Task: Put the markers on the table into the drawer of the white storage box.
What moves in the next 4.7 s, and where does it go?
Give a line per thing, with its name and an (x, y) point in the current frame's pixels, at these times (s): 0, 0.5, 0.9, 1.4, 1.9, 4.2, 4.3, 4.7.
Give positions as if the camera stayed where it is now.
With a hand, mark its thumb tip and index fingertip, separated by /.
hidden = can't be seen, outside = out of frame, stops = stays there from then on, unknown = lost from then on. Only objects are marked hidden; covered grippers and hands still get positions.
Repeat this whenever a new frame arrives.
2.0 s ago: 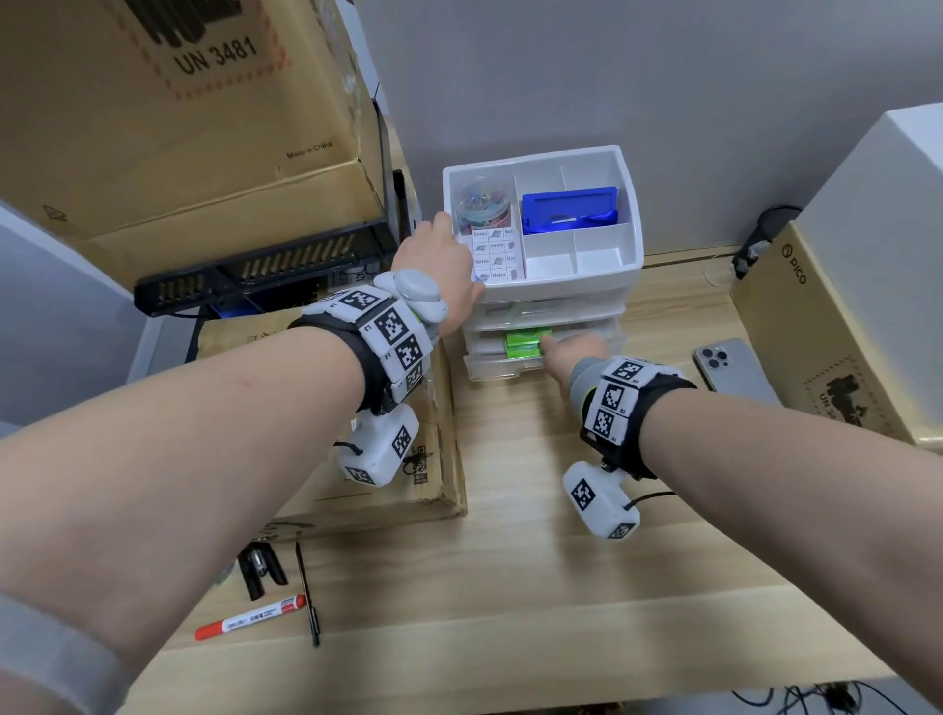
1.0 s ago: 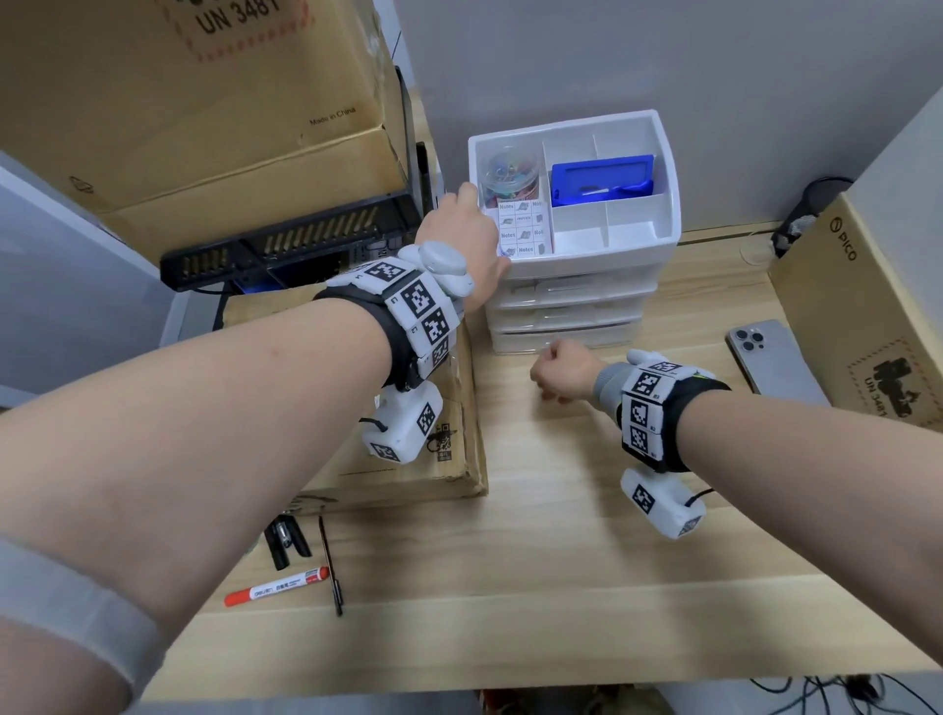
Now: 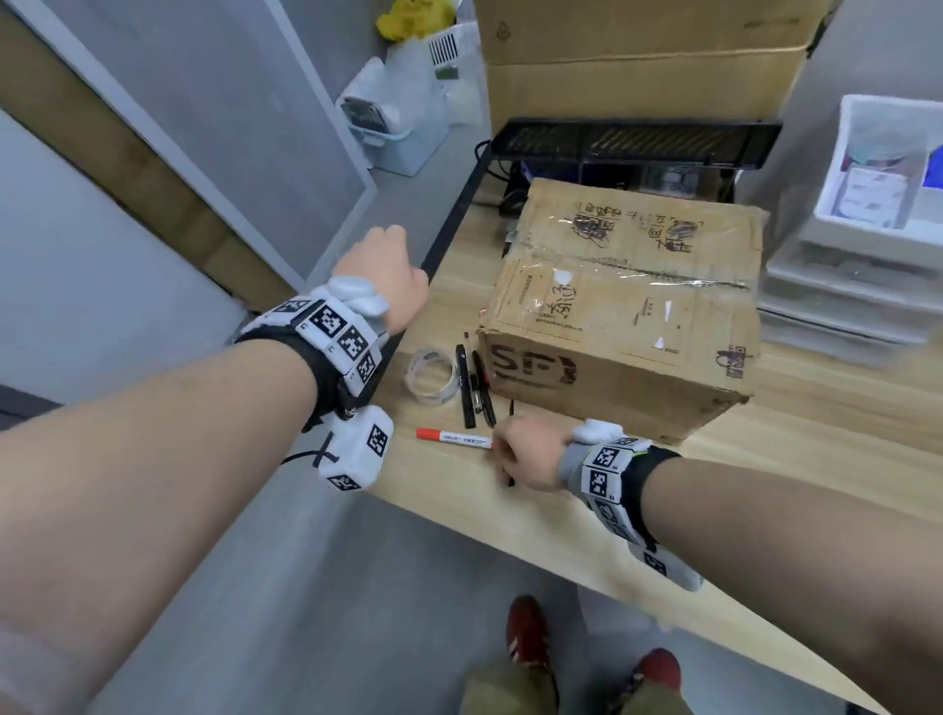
red and white marker: (454, 438) (454, 438) (461, 446) (475, 472) (496, 465) hidden (467, 352) (453, 287)
red and white marker: hidden (470, 338) (470, 338) (470, 338) (470, 338) hidden (468, 329) (440, 262)
black markers: (474, 386) (474, 386) (469, 388) (469, 410) (475, 413) (548, 456) (549, 449) (547, 433)
left hand: (408, 270)/(399, 264) (430, 404)/(422, 410) (453, 438)/(454, 437) (438, 445)/(448, 443) (457, 451)/(467, 441) unknown
right hand: (507, 454)/(508, 458) (463, 448)/(474, 415) (465, 443)/(475, 428) (502, 433)/(491, 419) (506, 430)/(503, 434) (579, 481)/(588, 469) (582, 477)/(587, 466) (577, 453)/(585, 453)

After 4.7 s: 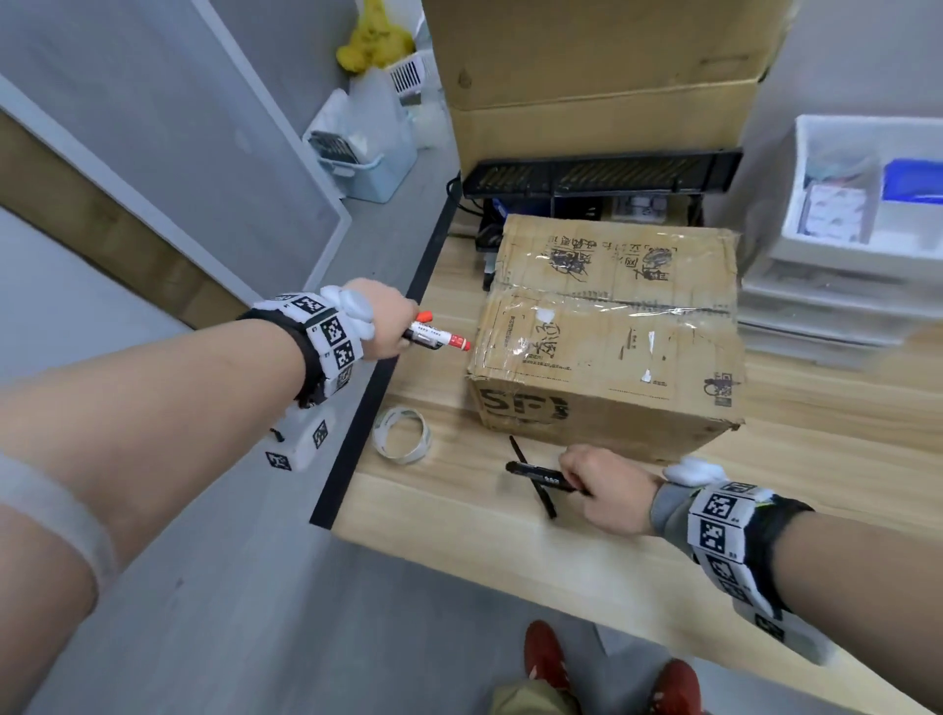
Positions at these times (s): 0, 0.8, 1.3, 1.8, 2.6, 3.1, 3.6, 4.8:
clear plastic drawer: (832, 288) (832, 288) (832, 288) (836, 303) (899, 322) (899, 322) (875, 323) (850, 296)
red and white marker: (436, 338) (936, 264) (870, 274) (867, 274) (929, 337) (848, 308) (848, 308) hidden
red and white marker: (421, 317) (672, 283) (856, 258) (877, 283) (907, 320) (850, 333) (850, 333) hidden
black markers: (542, 475) outside (941, 326) (921, 322) outside (858, 283) (899, 316) hidden
left hand: (412, 335)/(397, 328) (857, 262)/(856, 239) (803, 275)/(800, 261) (798, 283)/(805, 273) (886, 338)/(857, 312) (789, 294)/(782, 280) (802, 236)/(780, 212) (764, 232)/(763, 177)
right hand: (575, 493)/(582, 493) outside (906, 308)/(918, 324) (889, 302)/(891, 308) outside (871, 306)/(895, 296) (906, 363)/(894, 357) (814, 342)/(829, 306)

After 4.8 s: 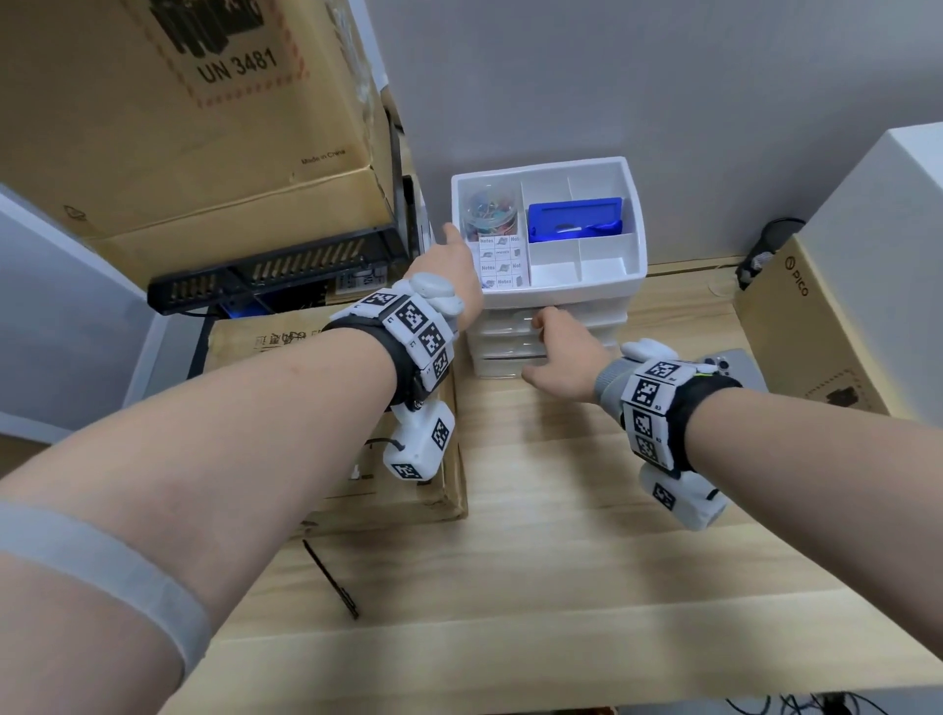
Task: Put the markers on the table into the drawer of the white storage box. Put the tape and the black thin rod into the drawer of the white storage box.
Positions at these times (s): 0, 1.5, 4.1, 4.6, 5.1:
clear plastic drawer: (504, 367) hidden (558, 394) (577, 405) (577, 405)
roll of clear tape: hidden (123, 621) (513, 346) (533, 377) (549, 404)
thin black rod: (330, 578) (291, 569) (582, 426) (655, 411) (567, 380)
left hand: (454, 281)/(441, 229) (194, 606)/(186, 600) (508, 370)/(497, 372) unknown
right hand: (527, 371)/(537, 331) (314, 606)/(323, 587) (553, 405)/(553, 410) (627, 419)/(629, 428) (594, 394)/(575, 377)

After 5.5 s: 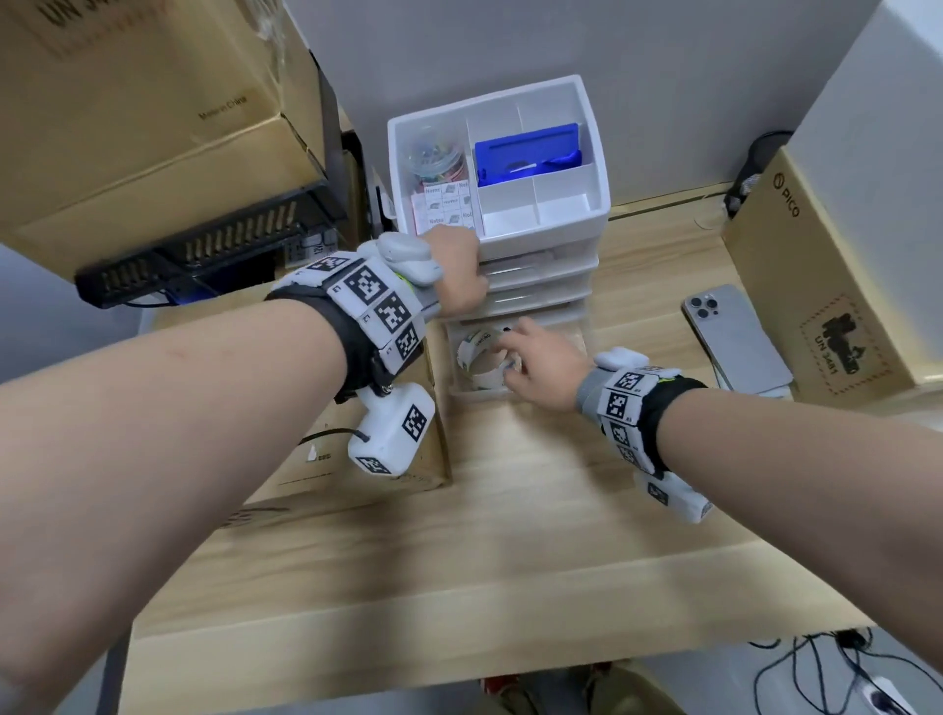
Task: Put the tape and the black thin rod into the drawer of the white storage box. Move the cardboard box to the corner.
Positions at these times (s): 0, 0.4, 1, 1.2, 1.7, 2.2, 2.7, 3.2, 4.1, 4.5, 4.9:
clear plastic drawer: (516, 358) (516, 358) (516, 329) (515, 320) (516, 320) (514, 319) (514, 319) (514, 319) (514, 319) (514, 319) hidden
taped SF cardboard box: (317, 413) (317, 413) (317, 413) (317, 413) (317, 413) (317, 413) (317, 413) (312, 400) (308, 455) (235, 518) (137, 564)
left hand: (469, 274)/(465, 284) (462, 239)/(456, 232) (454, 236)/(461, 239) (455, 234)/(460, 237) (454, 237)/(460, 236) (475, 245)/(459, 231) (153, 344)/(141, 355) (179, 419)/(191, 433) (167, 495)/(218, 496) (90, 595)/(143, 586) outside
right hand: (508, 369)/(495, 355) (510, 380)/(503, 367) (507, 390)/(508, 355) (503, 371)/(506, 335) (489, 366)/(496, 333) (488, 376)/(498, 352) (383, 294)/(411, 318) (339, 346)/(372, 368) (286, 426)/(348, 405) (207, 492)/(265, 462) (78, 528)/(127, 521)

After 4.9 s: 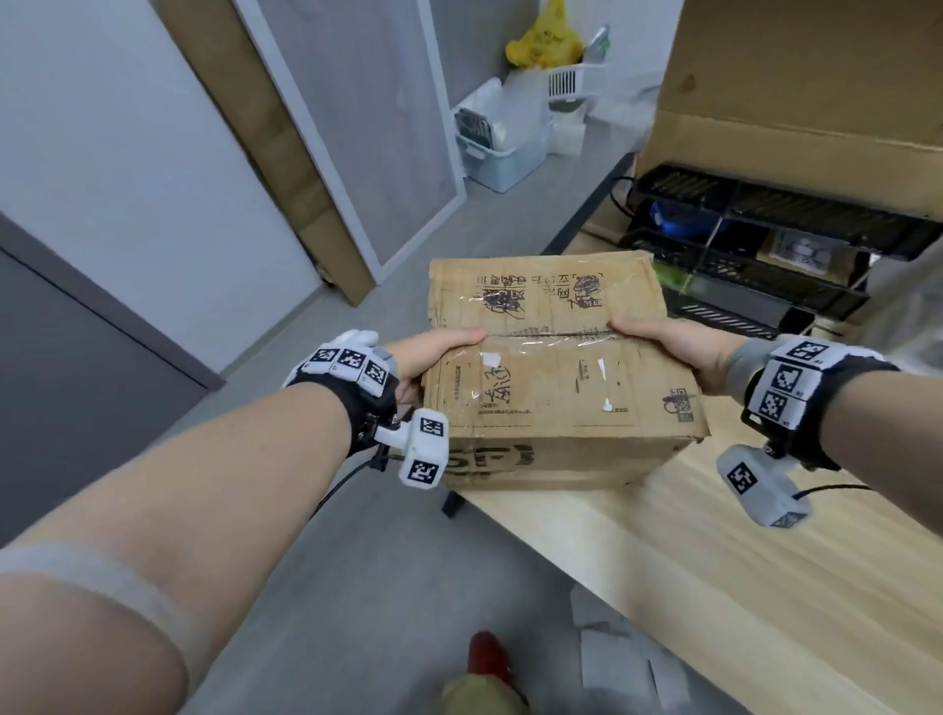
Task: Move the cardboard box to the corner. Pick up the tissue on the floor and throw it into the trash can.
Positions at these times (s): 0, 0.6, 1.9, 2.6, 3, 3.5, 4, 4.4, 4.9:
taped SF cardboard box: (557, 369) (46, 346) outside outside outside outside stops
left hand: (482, 334)/(487, 356) outside outside outside outside outside outside outside outside
right hand: (604, 321)/(600, 339) (3, 273)/(74, 292) outside outside outside outside outside outside outside

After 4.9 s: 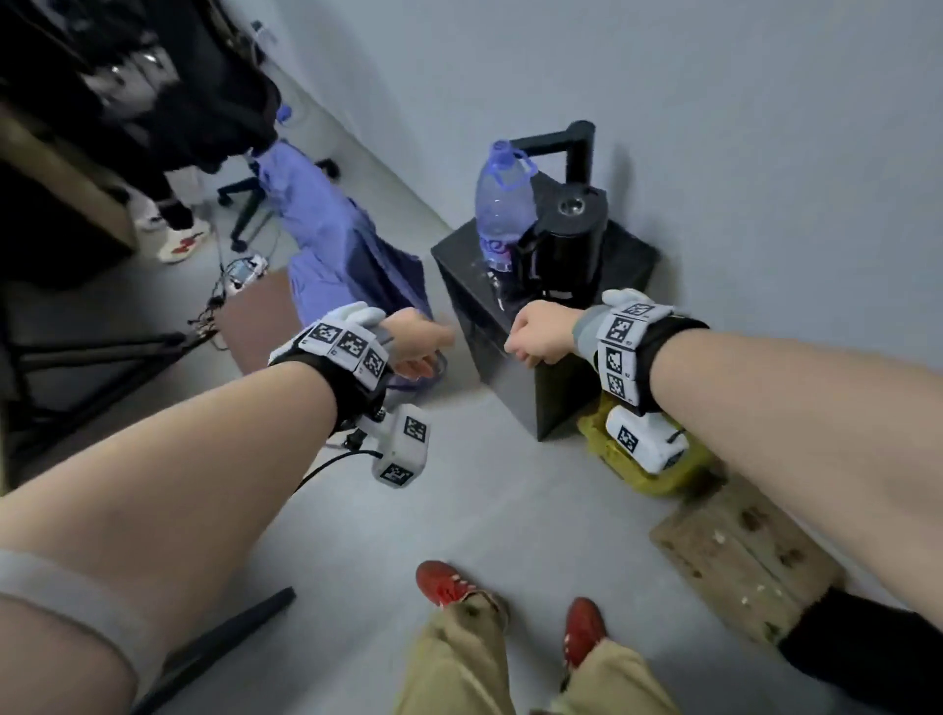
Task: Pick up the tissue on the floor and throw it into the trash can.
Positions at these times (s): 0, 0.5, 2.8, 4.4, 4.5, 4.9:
white tissues: hidden hidden (224, 452) (181, 334) (198, 331) (356, 366)
left hand: (436, 344)/(427, 356) (118, 414)/(118, 431) (226, 474)/(195, 463) (186, 333)/(185, 331) (205, 326)/(203, 325) (368, 358)/(364, 365)
right hand: (499, 347)/(504, 359) (194, 355)/(217, 359) (234, 448)/(202, 434) unknown

